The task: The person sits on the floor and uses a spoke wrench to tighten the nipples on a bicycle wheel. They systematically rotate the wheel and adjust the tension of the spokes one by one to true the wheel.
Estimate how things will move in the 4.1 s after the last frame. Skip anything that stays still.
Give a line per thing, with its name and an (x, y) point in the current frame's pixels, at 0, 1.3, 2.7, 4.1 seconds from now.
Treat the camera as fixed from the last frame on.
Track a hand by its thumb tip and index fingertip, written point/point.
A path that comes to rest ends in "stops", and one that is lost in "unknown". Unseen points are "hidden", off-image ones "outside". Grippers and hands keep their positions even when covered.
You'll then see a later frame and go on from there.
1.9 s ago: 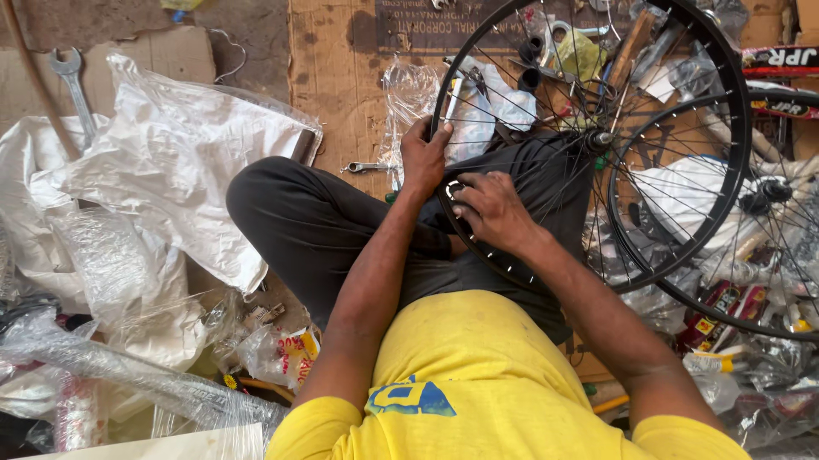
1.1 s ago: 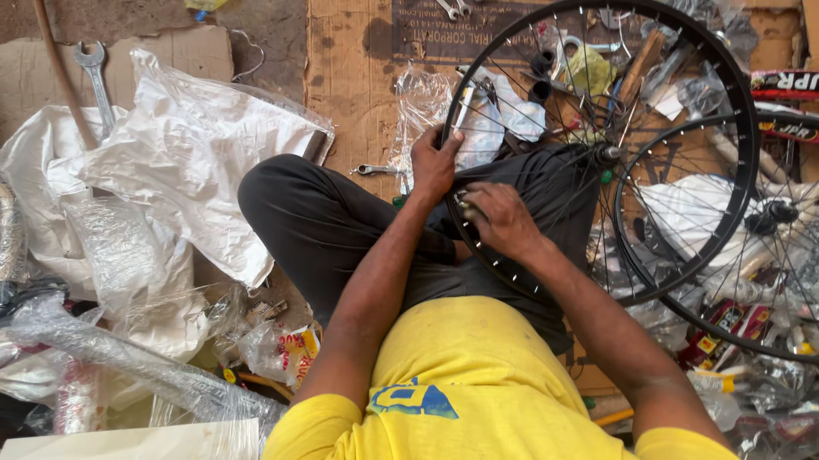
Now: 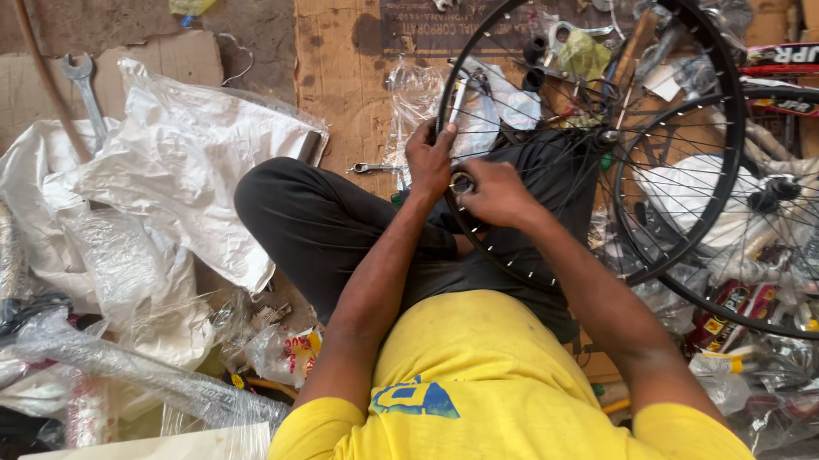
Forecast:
right hand: (462, 194)/(464, 177) (478, 181)/(470, 169) (454, 194)/(451, 173) (462, 191)/(460, 179)

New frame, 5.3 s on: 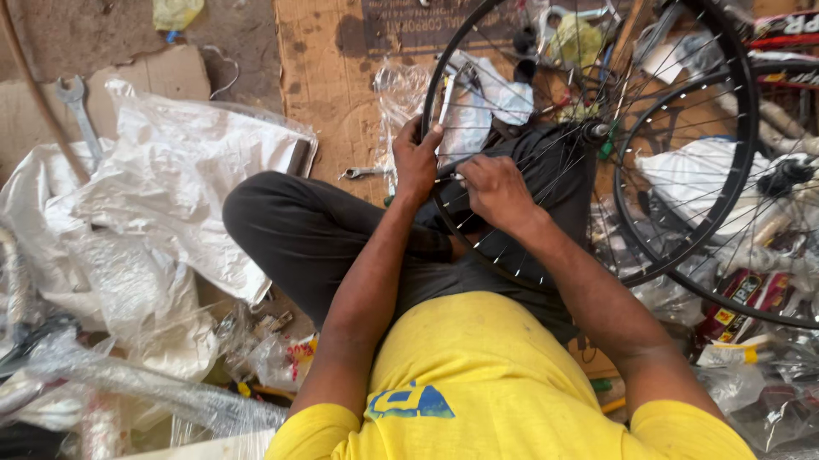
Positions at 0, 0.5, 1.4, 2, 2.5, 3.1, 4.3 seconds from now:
right hand: (465, 183)/(459, 172) (449, 199)/(447, 182) (450, 197)/(449, 182) (467, 168)/(457, 156) (457, 191)/(453, 183) stops

